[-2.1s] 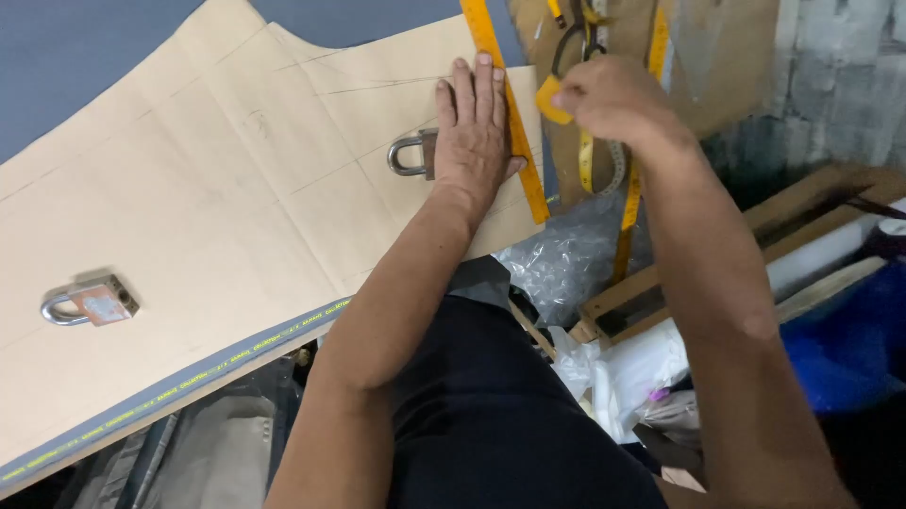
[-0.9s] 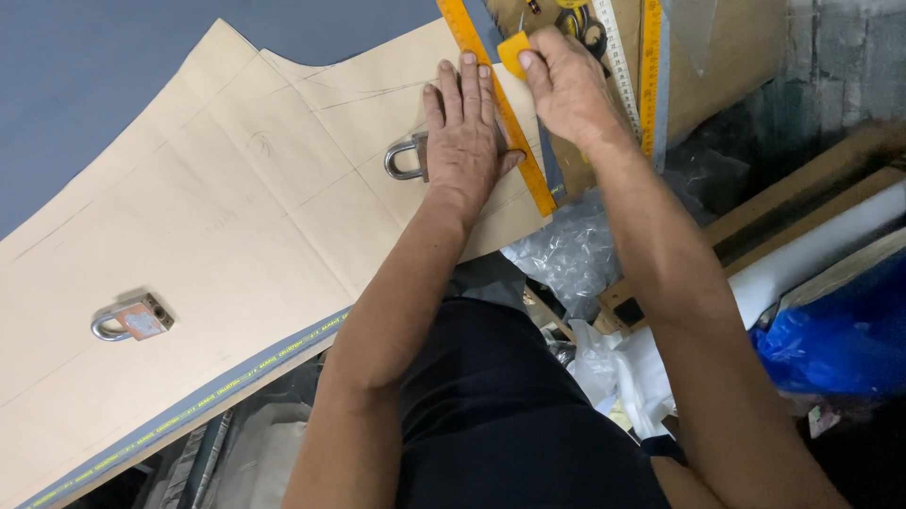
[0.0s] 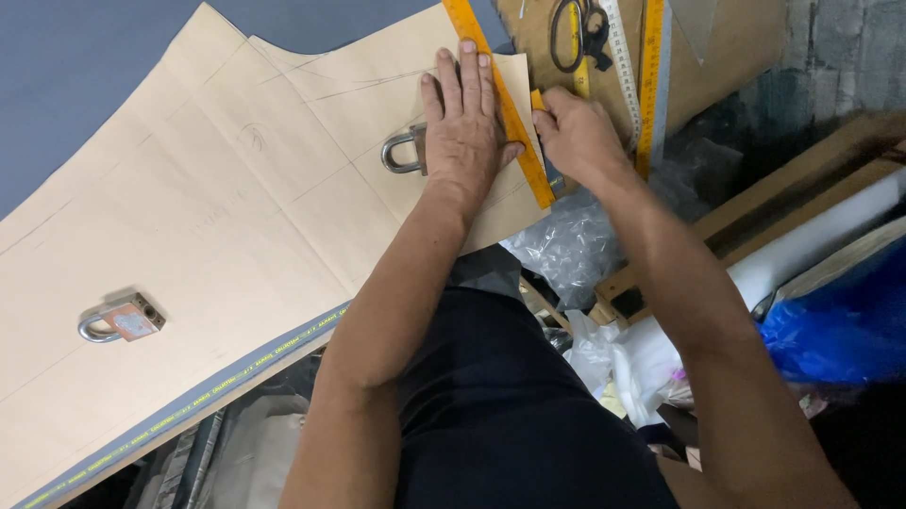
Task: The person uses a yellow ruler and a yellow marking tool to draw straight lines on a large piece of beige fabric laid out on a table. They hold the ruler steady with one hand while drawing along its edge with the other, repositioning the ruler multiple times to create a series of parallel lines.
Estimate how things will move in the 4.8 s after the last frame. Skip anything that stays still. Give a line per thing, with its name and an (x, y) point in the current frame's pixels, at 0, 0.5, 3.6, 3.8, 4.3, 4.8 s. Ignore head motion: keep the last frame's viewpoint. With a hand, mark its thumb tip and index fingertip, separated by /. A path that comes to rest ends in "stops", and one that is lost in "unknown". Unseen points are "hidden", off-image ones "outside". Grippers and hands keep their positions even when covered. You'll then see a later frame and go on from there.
yellow ruler: (498, 96) (497, 97) hidden (443, 211) (483, 214) (496, 222)
yellow tailor's chalk: (537, 102) (501, 44) (460, 204) (478, 223) (554, 239) (567, 234)
right hand: (537, 113)/(550, 125) (509, 50)/(528, 63) (515, 232)/(515, 215) (485, 219)/(476, 209) (560, 243)/(549, 243) (572, 239)/(563, 234)

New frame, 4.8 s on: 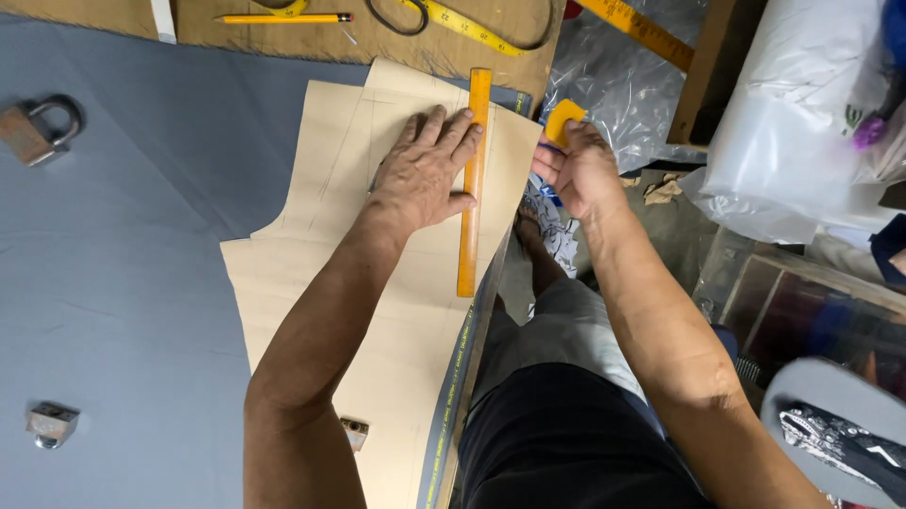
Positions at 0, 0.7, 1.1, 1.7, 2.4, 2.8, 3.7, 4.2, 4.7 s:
yellow ruler: (473, 182) (474, 182) (473, 182) (472, 181) (470, 183) (466, 197) (465, 214) (461, 242) (460, 242)
yellow tailor's chalk: (563, 122) hidden hidden (506, 136) hidden hidden hidden hidden (498, 205)
left hand: (473, 204)/(476, 131) (477, 203)/(480, 127) (477, 204)/(481, 128) (476, 209)/(478, 132) (473, 210)/(479, 130) (468, 224)/(476, 146) (467, 239)/(476, 163) (459, 269)/(472, 199) (462, 270)/(473, 200)
right hand: (571, 120)/(560, 124) (521, 166)/(511, 132) (511, 170)/(500, 141) (508, 155)/(497, 157) (505, 182)/(487, 166) (489, 188)/(489, 164) (497, 218)/(485, 212) (498, 219)/(485, 221) (496, 221)/(489, 219)

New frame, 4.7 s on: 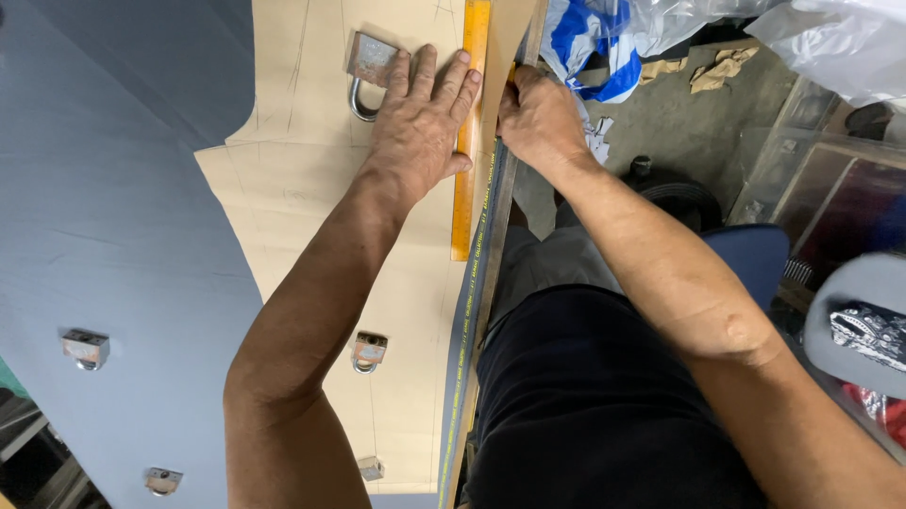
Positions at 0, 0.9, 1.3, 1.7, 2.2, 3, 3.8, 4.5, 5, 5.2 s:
yellow ruler: (469, 130) (468, 142) (463, 156) (464, 156) (462, 166) (454, 204) (448, 213) (447, 234) stops
yellow tailor's chalk: (511, 73) (512, 102) (513, 113) (507, 111) (501, 162) (497, 159) (487, 215) (482, 208) (480, 203) (463, 278)
left hand: (473, 166)/(480, 73) (470, 174)/(483, 83) (462, 186)/(477, 101) (465, 187)/(478, 100) (462, 193)/(474, 106) (451, 233)/(468, 157) (447, 243)/(462, 169) (446, 263)/(459, 193) stops
right hand: (509, 96)/(501, 96) (517, 127)/(501, 136) (503, 131)/(494, 129) (504, 133)/(496, 140) (489, 177)/(483, 174) (485, 179)/(493, 162) (482, 226)/(482, 213) (479, 207)/(476, 213) (482, 207)/(483, 221) (470, 258)/(477, 274)

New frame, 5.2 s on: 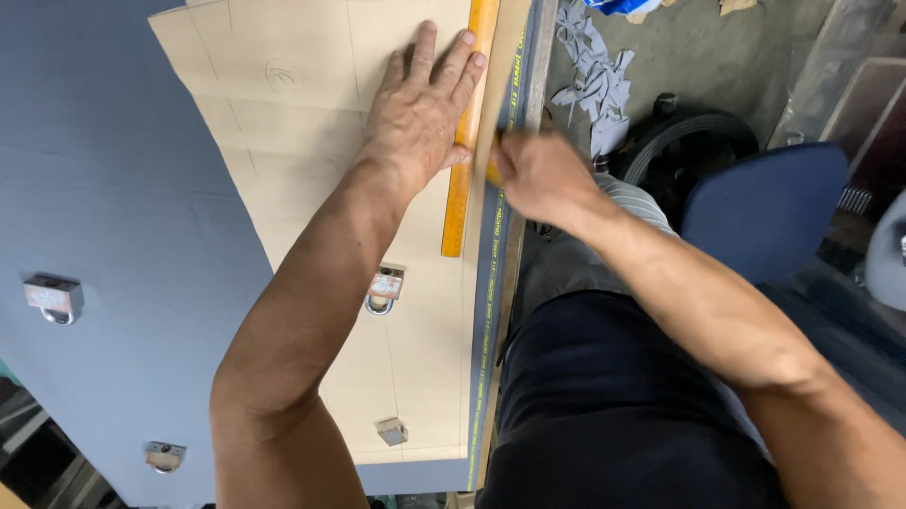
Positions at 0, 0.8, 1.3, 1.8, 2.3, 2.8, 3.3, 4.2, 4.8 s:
yellow ruler: (469, 120) (458, 188) (457, 180) (463, 185) (462, 187) (457, 206) (457, 244) (455, 243) (454, 255)
yellow tailor's chalk: (494, 167) (459, 174) (525, 125) (509, 148) (504, 137) (501, 218) (495, 210) (490, 194) (494, 298)
left hand: (473, 160)/(482, 56) (458, 213)/(449, 132) (469, 216)/(456, 130) (465, 218)/(469, 134) (466, 221)/(470, 134) (461, 234)/(466, 151) (459, 273)/(464, 201) (459, 271)/(463, 199) (458, 281)/(458, 209)
right hand: (502, 137)/(511, 160) (467, 175)/(467, 174) (539, 129)/(520, 137) (510, 152)/(497, 157) (500, 139)/(498, 157) (505, 225)/(501, 210) (496, 210)/(490, 221) (494, 196)/(502, 210) (499, 300)/(498, 307)

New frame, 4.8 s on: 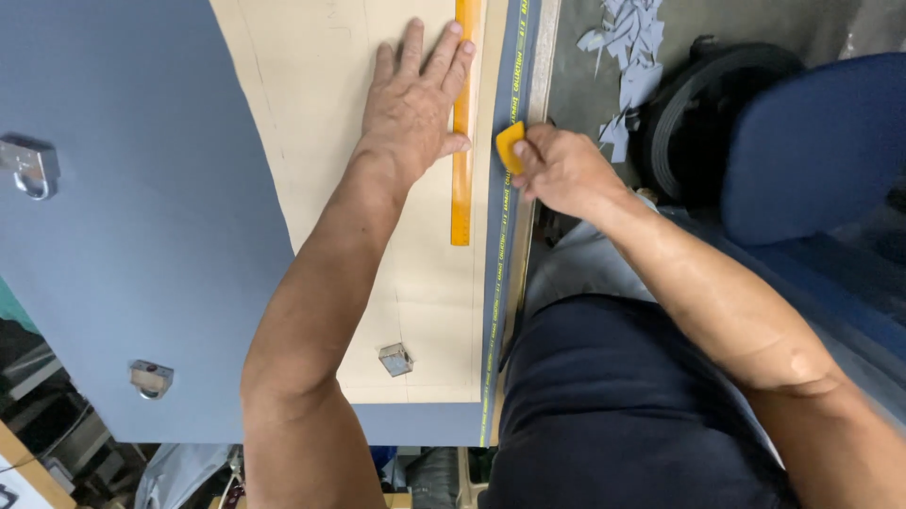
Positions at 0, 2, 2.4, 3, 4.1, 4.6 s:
yellow ruler: (463, 107) (464, 185) (462, 187) (465, 178) (463, 261) (464, 268)
yellow tailor's chalk: (510, 146) (496, 119) hidden hidden (490, 241) (489, 234)
left hand: (468, 144)/(468, 43) (470, 198)/(469, 114) (463, 195)/(463, 122) (471, 199)/(471, 111) (467, 289)/(466, 225) (468, 287)/(467, 221)
right hand: (515, 144)/(514, 161) (512, 125)/(513, 121) (513, 125)/(515, 137) unknown

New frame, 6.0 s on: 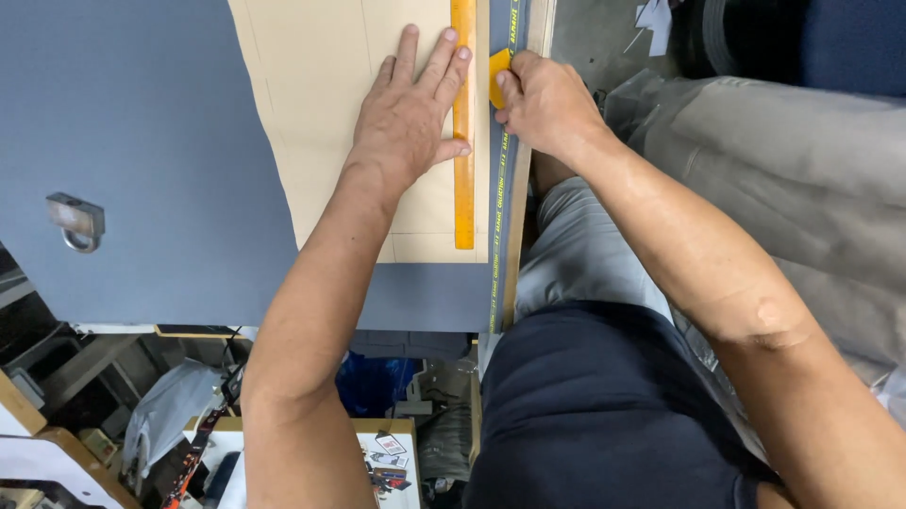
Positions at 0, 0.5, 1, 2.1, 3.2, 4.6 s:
yellow ruler: (463, 113) (463, 125) (464, 150) (466, 204) stops
yellow tailor's chalk: (498, 75) (492, 82) (523, 206) (495, 181) (489, 201) (469, 215)
left hand: (472, 150)/(465, 52) (475, 151)/(466, 50) (471, 170)/(465, 76) (472, 234)/(465, 157) stops
right hand: (503, 75)/(507, 99) (497, 92)/(502, 108) (525, 207)/(520, 220) (494, 182)/(494, 195) (489, 207)/(496, 223) (477, 217)/(481, 233)

